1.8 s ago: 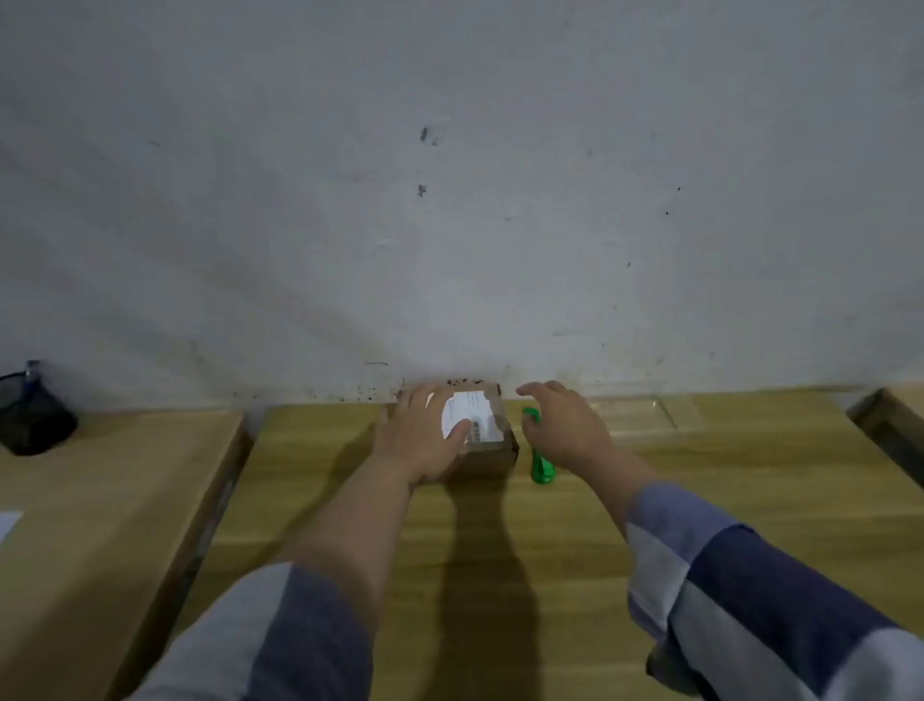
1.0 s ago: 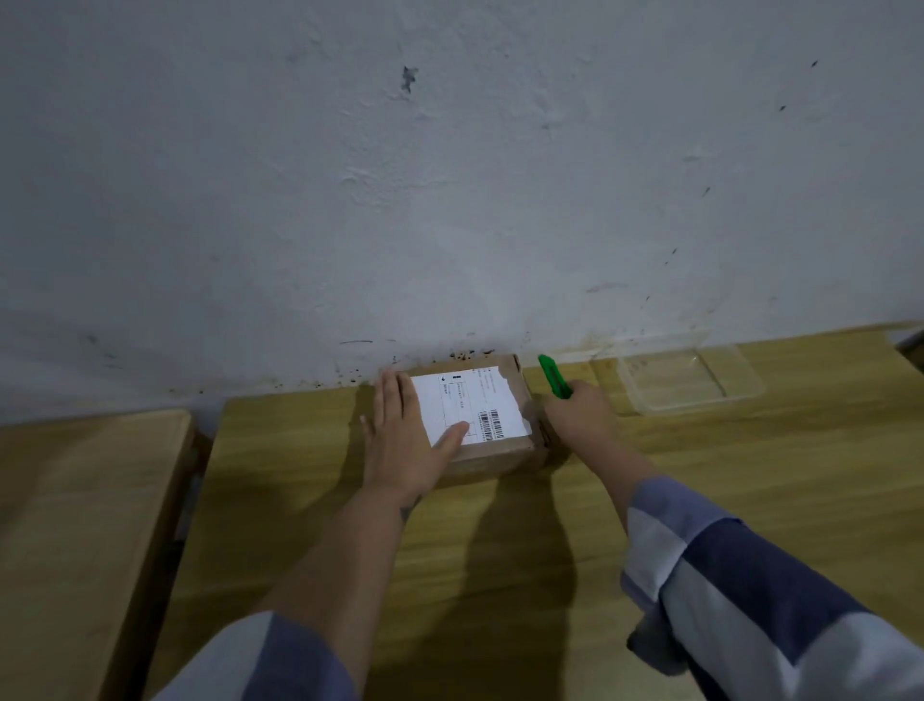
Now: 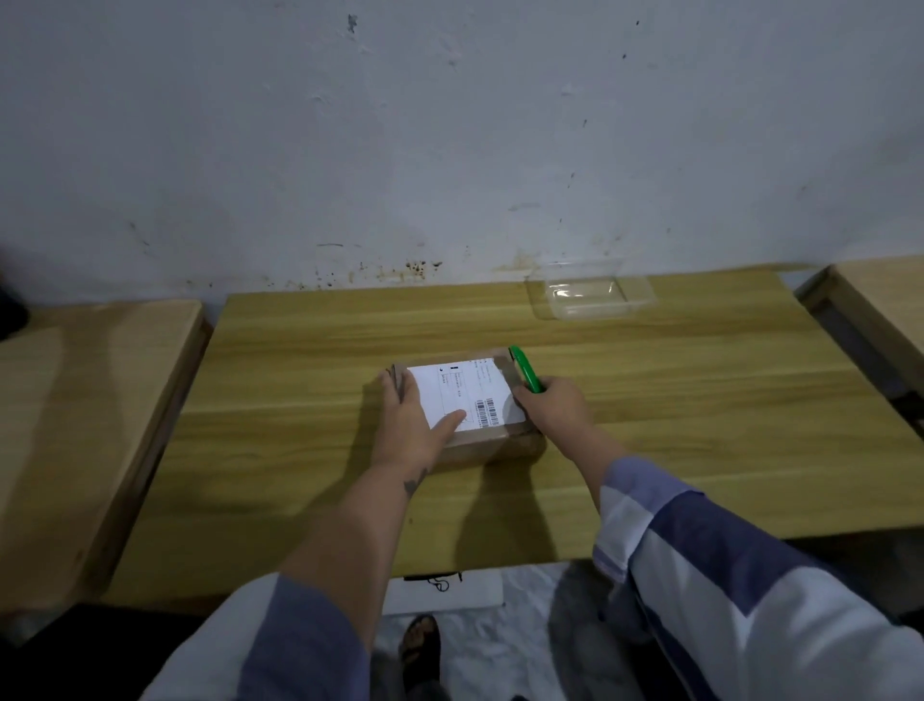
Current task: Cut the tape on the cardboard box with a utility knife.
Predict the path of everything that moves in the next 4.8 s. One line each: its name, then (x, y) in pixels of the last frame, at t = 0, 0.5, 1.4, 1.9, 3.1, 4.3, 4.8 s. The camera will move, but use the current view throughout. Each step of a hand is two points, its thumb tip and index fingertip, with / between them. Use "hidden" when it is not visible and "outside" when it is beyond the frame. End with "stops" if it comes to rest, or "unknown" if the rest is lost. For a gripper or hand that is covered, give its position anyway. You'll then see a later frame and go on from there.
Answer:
green utility knife: (531, 379) (570, 404) (543, 389) (538, 387) (581, 436) (392, 411) (412, 456)
left hand: (460, 409)/(400, 366) (496, 422)/(467, 363) (503, 437)/(467, 362) (496, 434)/(465, 363) (508, 442)/(466, 362) (410, 460)/(385, 379) (388, 446)/(385, 383)
right hand: (517, 390)/(520, 392) (567, 402)/(561, 375) (549, 398)/(544, 358) (543, 400)/(541, 354) (586, 449)/(567, 407) (398, 431)/(404, 406) (416, 480)/(412, 457)

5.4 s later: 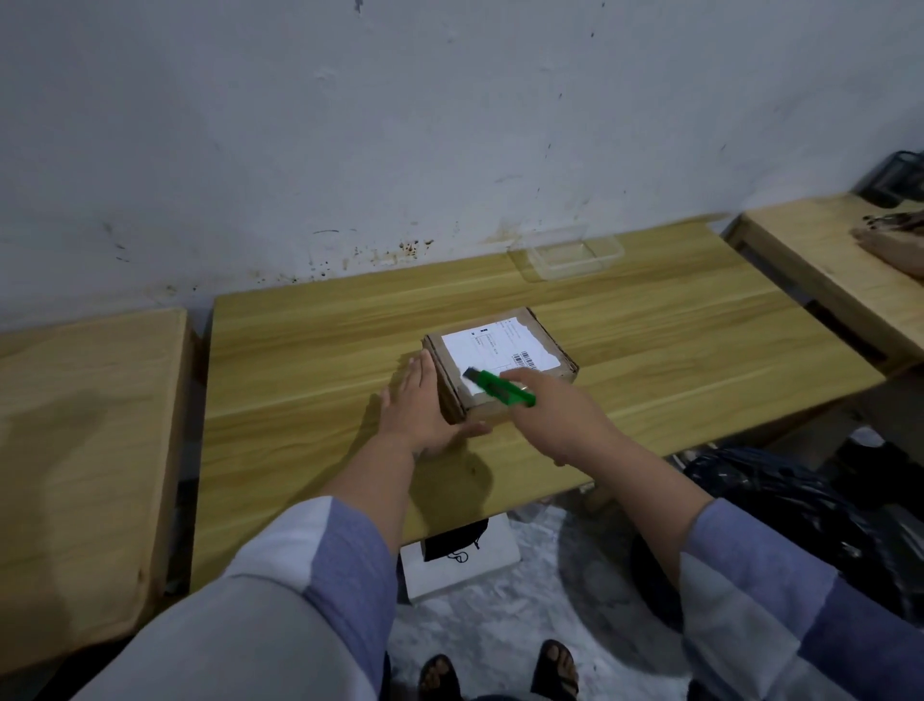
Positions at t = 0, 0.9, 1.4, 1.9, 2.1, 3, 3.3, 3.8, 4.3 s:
cardboard box with white label: (500, 360) (493, 342) (448, 326) stops
green utility knife: (505, 390) (559, 315) (476, 276) (507, 287) (511, 298) stops
left hand: (492, 420)/(420, 348) (505, 324)/(474, 287) (458, 318)/(401, 292) (481, 307)/(434, 279) (496, 312)/(441, 280) (481, 309)/(439, 283) (470, 293)/(429, 277) (473, 294)/(407, 274) (469, 294)/(410, 275)
right hand: (517, 404)/(499, 371) (538, 329)/(542, 328) (467, 291)/(470, 277) (511, 284)/(502, 283) (514, 296)/(507, 282) (516, 294)/(509, 278) (516, 303)/(507, 286) (514, 300)/(506, 284) (513, 301)/(497, 286)

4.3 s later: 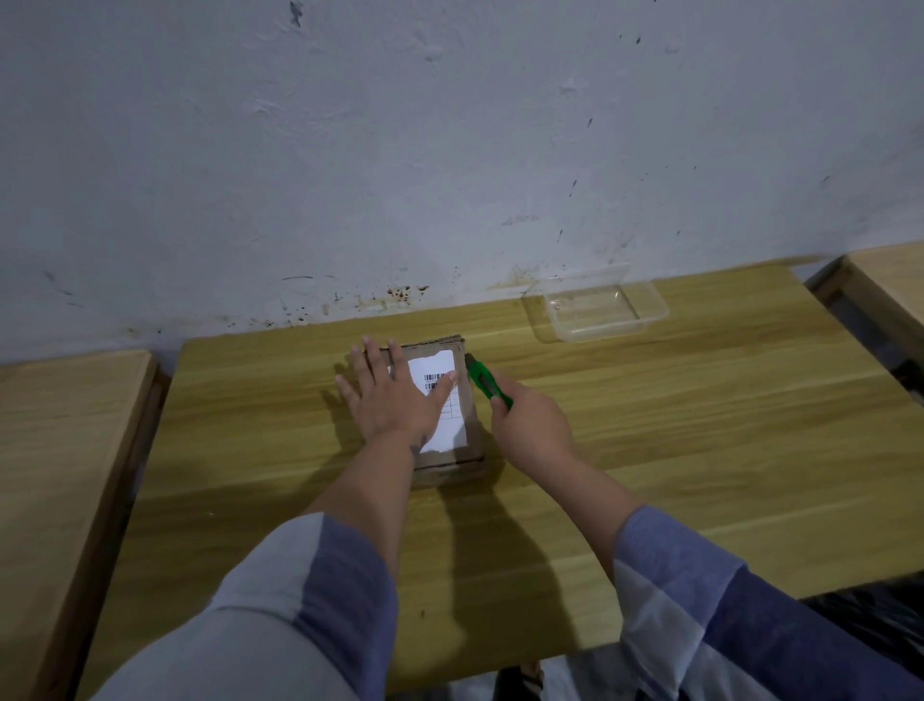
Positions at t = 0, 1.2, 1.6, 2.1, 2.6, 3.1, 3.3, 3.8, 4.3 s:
green utility knife: (492, 389) (500, 444) (506, 485) (540, 466) (510, 400) (502, 391) (507, 387) (501, 374) (495, 360)
left hand: (452, 371)/(388, 337) (458, 406)/(432, 362) (457, 406)/(431, 363) (484, 411)/(422, 357) (471, 405)/(421, 356) stops
right hand: (499, 394)/(485, 367) (507, 453)/(500, 407) (513, 495)/(499, 448) (548, 474)/(539, 436) (512, 404)/(510, 374) (506, 393)/(502, 366) (512, 392)/(506, 364) (504, 378)/(499, 351) (506, 363)/(492, 331)

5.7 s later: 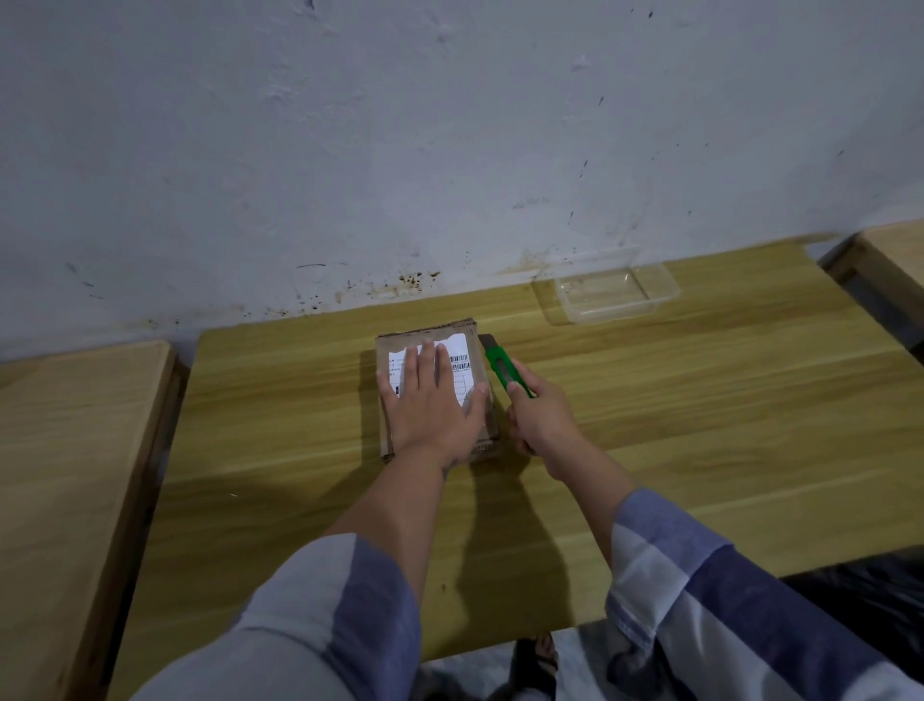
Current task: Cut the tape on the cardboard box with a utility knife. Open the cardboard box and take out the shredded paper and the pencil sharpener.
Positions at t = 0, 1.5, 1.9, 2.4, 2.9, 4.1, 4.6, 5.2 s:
cardboard box with white label: (433, 390) (434, 387) (436, 390) (435, 391) (433, 392) (447, 407) (458, 420) (458, 476)
green utility knife: (511, 377) (540, 466) (571, 467) (550, 355) (510, 322) stops
left hand: (478, 379)/(438, 339) (479, 382)/(438, 343) (483, 384)/(440, 344) (480, 379)/(438, 340) (479, 377)/(436, 337) (417, 415)/(386, 370) (430, 436)/(377, 400) (465, 556)/(370, 449)
right hand: (512, 382)/(509, 354) (547, 476)/(536, 439) (577, 464)/(575, 437) (543, 368)/(553, 343) (506, 330)/(526, 325) (512, 364)/(501, 341) (531, 412)/(527, 377) (523, 492)/(532, 447)

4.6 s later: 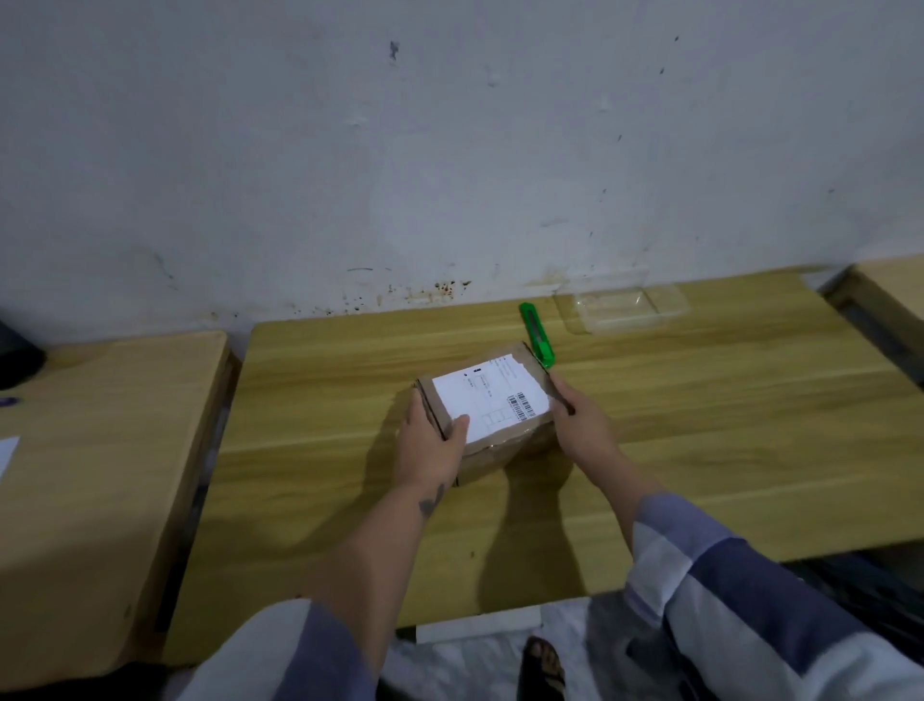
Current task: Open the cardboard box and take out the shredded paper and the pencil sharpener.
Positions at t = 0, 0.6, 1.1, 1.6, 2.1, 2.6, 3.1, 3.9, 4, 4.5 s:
cardboard box with white label: (488, 406) (489, 451) (489, 454) (488, 455) (495, 459) (495, 433) (494, 436) (491, 427) stops
left hand: (466, 413)/(417, 383) (497, 513)/(413, 421) (483, 510)/(412, 426) (484, 505)/(415, 428) (456, 440)/(411, 386) (432, 329)/(407, 289) (432, 324)/(409, 287) (498, 486)/(479, 406) (490, 490)/(478, 407) (472, 491)/(471, 420)
right hand: (554, 400)/(550, 372) (548, 466)/(555, 429) (516, 494)/(508, 467) (514, 467)/(511, 448) (556, 418)/(567, 368) (549, 307)/(532, 288) (553, 323)/(531, 306) (501, 469)/(498, 404) (503, 479)/(492, 405) (503, 486)/(486, 412)

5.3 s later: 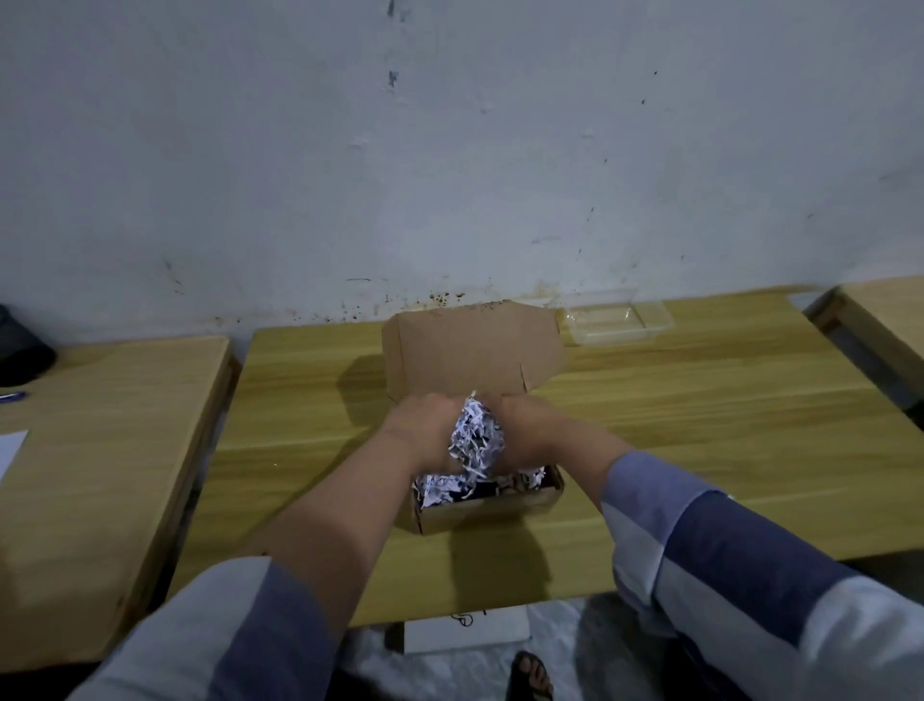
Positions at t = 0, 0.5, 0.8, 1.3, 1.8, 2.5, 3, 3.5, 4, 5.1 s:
bunch of white shredded paper: (476, 438) (584, 403) (697, 421) (740, 448) (755, 440) (744, 442) (731, 453) (752, 457) (749, 446) (744, 442)
mint green and clear pencil sharpener: hidden hidden hidden hidden hidden hidden (757, 416) (787, 394) (823, 372) (857, 384)
left hand: (471, 471)/(472, 412) (580, 435)/(592, 374) (709, 450)/(703, 394) (753, 465)/(740, 398) (788, 462)/(763, 397) (763, 449)/(734, 435) (723, 459)/(705, 432) (727, 457)/(704, 422) stops
right hand: (484, 466)/(476, 408) (600, 431)/(590, 364) (724, 453)/(704, 388) (774, 474)/(753, 401) (796, 433)/(790, 428) (785, 418)/(778, 426) (759, 429)/(739, 412) (792, 398)/(771, 364) (816, 397)/(825, 371) (760, 461)/(762, 451)

